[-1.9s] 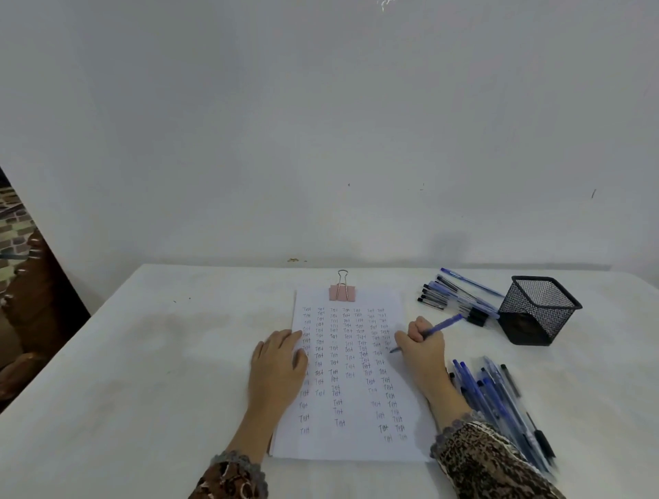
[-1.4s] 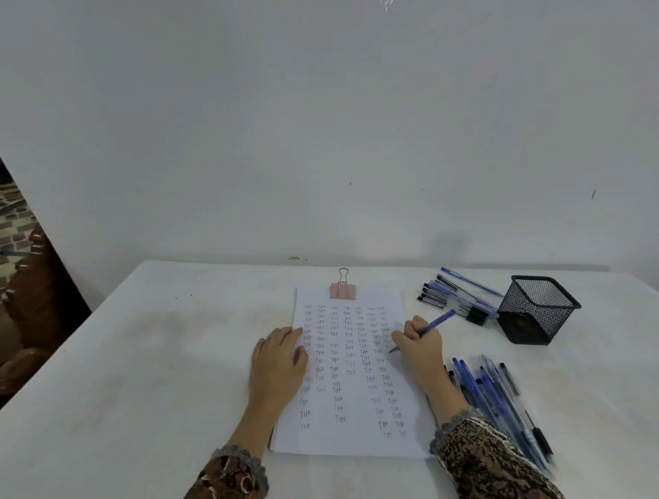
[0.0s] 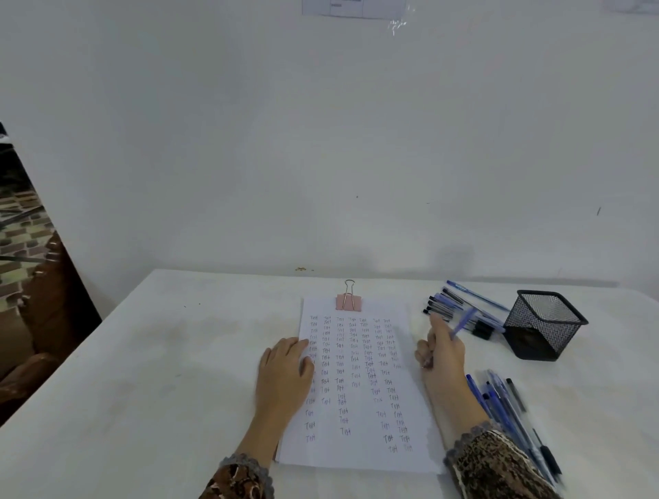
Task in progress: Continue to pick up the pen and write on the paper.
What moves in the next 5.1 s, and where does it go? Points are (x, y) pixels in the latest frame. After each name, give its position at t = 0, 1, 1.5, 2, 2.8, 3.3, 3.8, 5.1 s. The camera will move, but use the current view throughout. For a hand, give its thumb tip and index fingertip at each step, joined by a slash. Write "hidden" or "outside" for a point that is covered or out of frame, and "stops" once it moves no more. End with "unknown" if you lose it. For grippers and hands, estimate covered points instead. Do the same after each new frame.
blue ballpoint pen: (456, 329) (423, 345) (494, 388) hidden hidden hidden hidden hidden
clear pen with black grip: (454, 320) (454, 320) (454, 320) (447, 319) (431, 325) (427, 344) (440, 345) (431, 343)
right hand: (429, 318)/(439, 341) (442, 333)/(438, 330) (480, 396)/(488, 391) (461, 319)/(456, 320) (469, 304)/(443, 309) (452, 328)/(408, 320) (405, 354)/(429, 351) (407, 356)/(424, 357)

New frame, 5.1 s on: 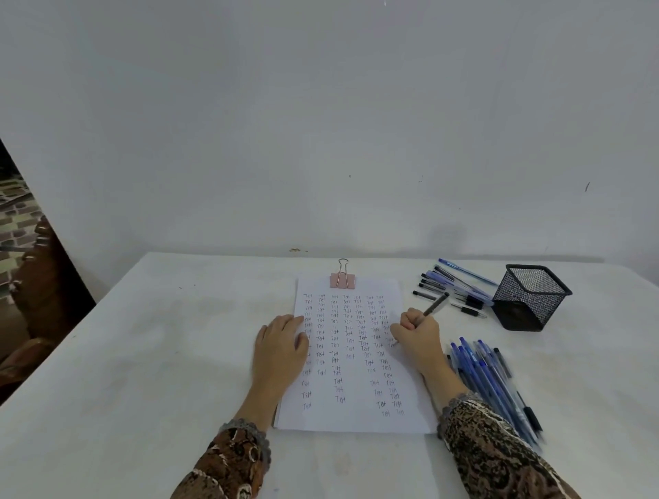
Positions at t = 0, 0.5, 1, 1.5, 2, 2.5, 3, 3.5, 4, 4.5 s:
clear pen with black grip: (423, 317) (426, 316) (424, 316) (423, 336) (488, 363) hidden hidden hidden hidden hidden
clear pen with black grip: (448, 303) (448, 303) (448, 303) (448, 303) (448, 303) (450, 301) (439, 281) (423, 325) (431, 323) (429, 329)
right hand: (400, 331)/(416, 331) (401, 331)/(415, 331) (428, 297)/(415, 300) (433, 320)/(420, 324) (480, 363)/(486, 363) (479, 308)/(472, 318) (433, 281)/(430, 276) (462, 304)/(439, 298) (403, 314)/(408, 315) (402, 342)/(421, 336)

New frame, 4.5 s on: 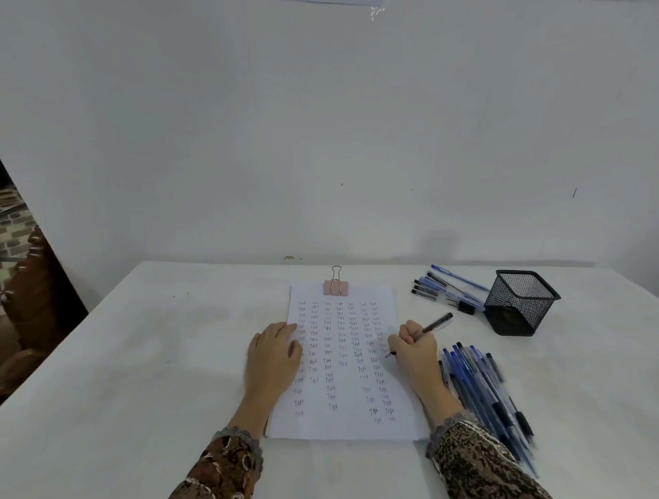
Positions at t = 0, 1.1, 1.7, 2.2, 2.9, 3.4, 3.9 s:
clear pen with black grip: (420, 334) (420, 332) (426, 334) (407, 331) (451, 329) (501, 387) hidden
right hand: (394, 347)/(413, 341) (395, 346)/(411, 343) (399, 345)/(415, 346) (418, 316)/(410, 311) (447, 308)/(443, 308) (482, 365)/(488, 363) (459, 306)/(447, 297)

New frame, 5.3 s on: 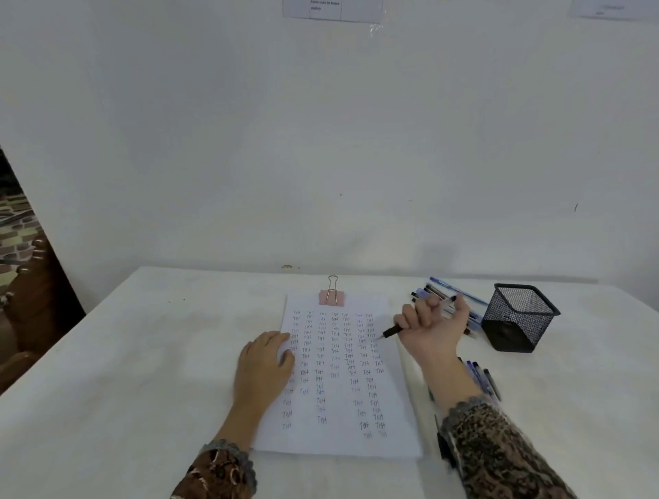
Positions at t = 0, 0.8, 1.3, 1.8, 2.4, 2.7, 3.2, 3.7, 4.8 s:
clear pen with black grip: (417, 319) (410, 343) (383, 335) (388, 353) (388, 356) (390, 355) (389, 355) (392, 356) (403, 345)
paper stack with pink binder clip: (337, 371) (337, 371) (316, 368) stops
left hand: (287, 351)/(287, 335) (285, 348)/(286, 331) (265, 343)/(267, 326) (264, 344)/(266, 327) (264, 345)/(267, 328) (263, 347)/(267, 329) (264, 346)/(266, 329) (263, 345)/(266, 327) (261, 340)/(263, 319)
right hand: (452, 291)/(432, 306) (438, 328)/(401, 327) (394, 319)/(374, 327) (367, 358)/(388, 355) (371, 360)/(391, 357) (373, 361)/(391, 359) (375, 361)/(392, 359) (375, 359)/(394, 360) (415, 319)/(402, 318)

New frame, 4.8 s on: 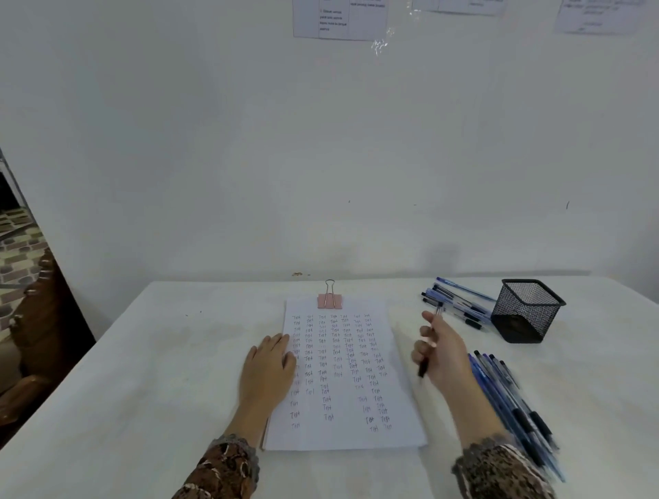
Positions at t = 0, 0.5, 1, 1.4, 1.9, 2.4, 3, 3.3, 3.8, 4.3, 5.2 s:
clear pen with black grip: (431, 341) (466, 388) hidden hidden hidden hidden hidden hidden hidden hidden hidden
clear pen with black grip: (454, 315) (454, 315) (445, 308) (445, 313) (414, 329) (413, 347) (423, 353) (416, 354) (416, 353) (419, 351) (421, 356)
right hand: (435, 317)/(422, 317) (461, 372)/(466, 367) (455, 303)/(447, 304) (440, 304)/(437, 299) (445, 307)/(424, 320) (432, 327)/(395, 327) (393, 367)/(413, 363) (390, 367)/(409, 367) (392, 367)/(412, 367) (395, 365)/(414, 365) (435, 337)/(422, 334)

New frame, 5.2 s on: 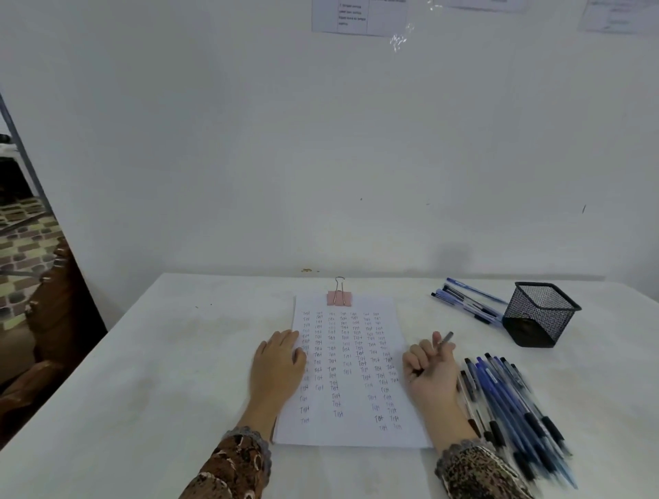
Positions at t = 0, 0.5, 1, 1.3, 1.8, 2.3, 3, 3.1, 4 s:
clear pen with black grip: (432, 356) (433, 353) (468, 394) (469, 393) (473, 387) stops
blue capped pen: (465, 306) (465, 306) (465, 306) (465, 306) (462, 301) (456, 284) (352, 355) (354, 356) (380, 338)
left hand: (297, 344)/(295, 324) (297, 344)/(295, 325) (297, 345)/(295, 326) (297, 345)/(295, 326) (297, 345)/(295, 326) (302, 346)/(295, 334) (349, 352)/(349, 352) (352, 359)/(348, 357) (337, 348)/(348, 345)
right hand: (446, 337)/(433, 334) (441, 338)/(425, 336) (473, 376)/(481, 375) (456, 380)/(473, 369) (465, 315)/(462, 305) (462, 286)/(457, 287) (350, 351)/(349, 350) (351, 352)/(358, 355) (404, 325)/(392, 334)

